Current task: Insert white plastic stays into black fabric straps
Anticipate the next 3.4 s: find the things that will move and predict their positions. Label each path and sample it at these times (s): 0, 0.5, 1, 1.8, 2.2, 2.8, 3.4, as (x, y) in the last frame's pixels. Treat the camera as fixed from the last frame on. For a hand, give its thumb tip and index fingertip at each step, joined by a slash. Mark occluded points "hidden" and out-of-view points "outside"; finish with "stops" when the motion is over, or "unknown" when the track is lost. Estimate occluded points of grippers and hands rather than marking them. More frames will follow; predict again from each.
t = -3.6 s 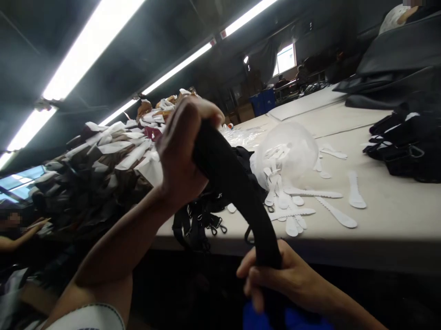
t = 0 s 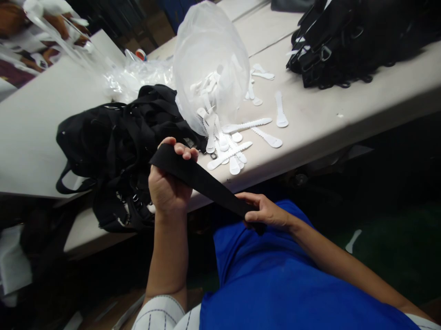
black fabric strap: (205, 183) (259, 213) (261, 207) (249, 211) (227, 237) (223, 234) (217, 225)
white plastic stay: hidden hidden hidden hidden hidden (223, 157) (271, 95)
left hand: (168, 149)/(173, 143) (284, 290)/(288, 290) (267, 240)/(243, 187) (254, 224)/(250, 213) (221, 225)/(231, 232) (218, 229)/(228, 231) (211, 227)/(222, 228)
right hand: (243, 214)/(232, 198) (255, 186)/(256, 176) (262, 196)/(258, 183) (261, 180)/(255, 166) (260, 294)/(246, 295) (235, 147)/(241, 151) (265, 95)/(274, 90)

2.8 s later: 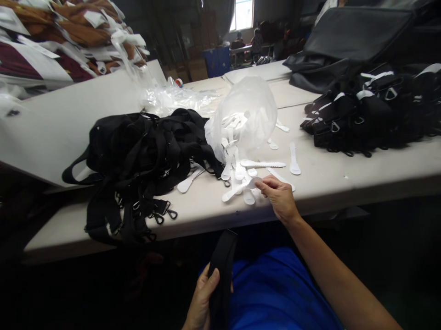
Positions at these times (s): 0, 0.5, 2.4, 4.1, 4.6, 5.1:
black fabric strap: (221, 273) (219, 260) hidden hidden hidden (195, 207)
white plastic stay: (241, 188) (296, 148) (257, 146) (251, 162) (255, 151) (273, 138)
right hand: (256, 182)/(259, 187) (291, 148)/(297, 145) (263, 154)/(261, 157) (258, 154)/(259, 156) (261, 155)/(260, 159) (272, 145)/(265, 156)

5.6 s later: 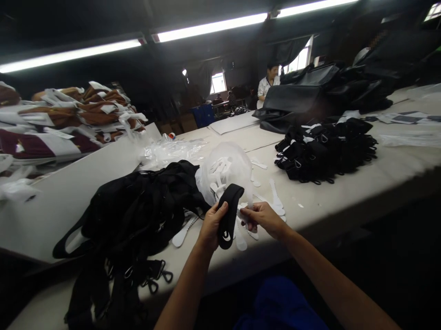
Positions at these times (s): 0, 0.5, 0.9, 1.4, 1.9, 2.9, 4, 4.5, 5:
black fabric strap: (228, 215) (239, 206) (239, 191) (225, 200) (235, 232) (258, 265) (277, 302) (276, 307) (273, 315)
white plastic stay: (245, 213) (266, 189) (276, 181) (286, 178) (276, 212) (290, 260) (282, 293) (282, 300) (275, 291)
left hand: (230, 201)/(232, 203) (242, 194)/(240, 196) (241, 183)/(240, 184) (224, 194)/(226, 193) (230, 228)/(238, 220) (259, 265)/(259, 263) (281, 303)/(284, 300) (275, 293)/(281, 295) (268, 280)/(271, 288)
right hand: (239, 208)/(243, 219) (259, 194)/(261, 206) (269, 180)/(267, 190) (275, 180)/(269, 184) (280, 213)/(265, 207) (265, 254)/(266, 246) (290, 297)/(280, 294) (280, 288)/(277, 290) (274, 287)/(278, 295)

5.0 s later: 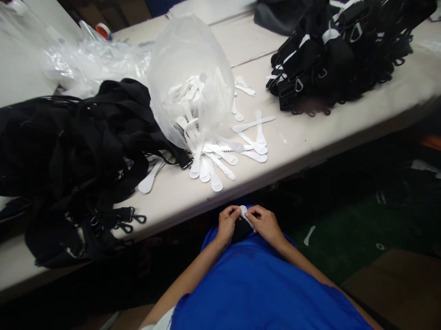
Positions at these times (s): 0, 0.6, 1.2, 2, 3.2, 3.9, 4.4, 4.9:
black fabric strap: (241, 229) (245, 226) (244, 227) (242, 227) (260, 200) hidden hidden hidden
white plastic stay: (245, 214) (247, 217) (245, 215) (246, 218) (257, 208) hidden hidden hidden
right hand: (245, 213)/(247, 217) (244, 210)/(246, 209) (245, 211)/(244, 213) (247, 211)/(248, 212) (263, 207)/(258, 207) outside (258, 144)/(258, 144) (258, 144)/(258, 144)

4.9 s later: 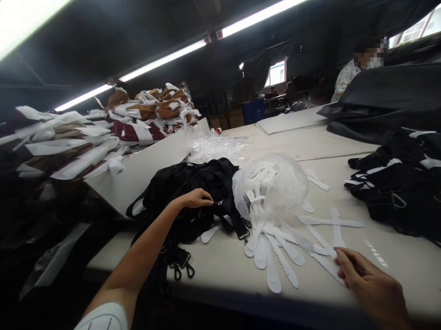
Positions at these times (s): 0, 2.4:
black fabric strap: (214, 202) outside
left hand: (212, 202)/(212, 202) (198, 321)/(199, 304)
right hand: (336, 255)/(336, 253) outside

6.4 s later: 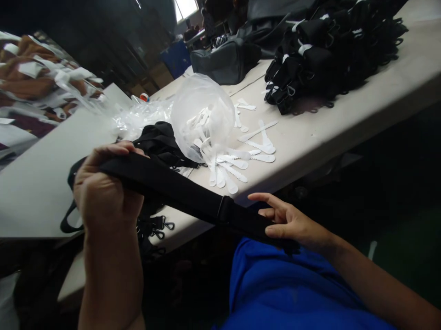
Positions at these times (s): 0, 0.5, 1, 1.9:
black fabric strap: (193, 197) (198, 213) (265, 237) (277, 207)
left hand: (136, 159)/(124, 154) (163, 185)/(158, 186) (257, 263)/(262, 216) (283, 225)/(282, 203)
right hand: (267, 234)/(250, 205) (256, 234)/(250, 243) (278, 243)/(265, 242) (273, 203)/(275, 198)

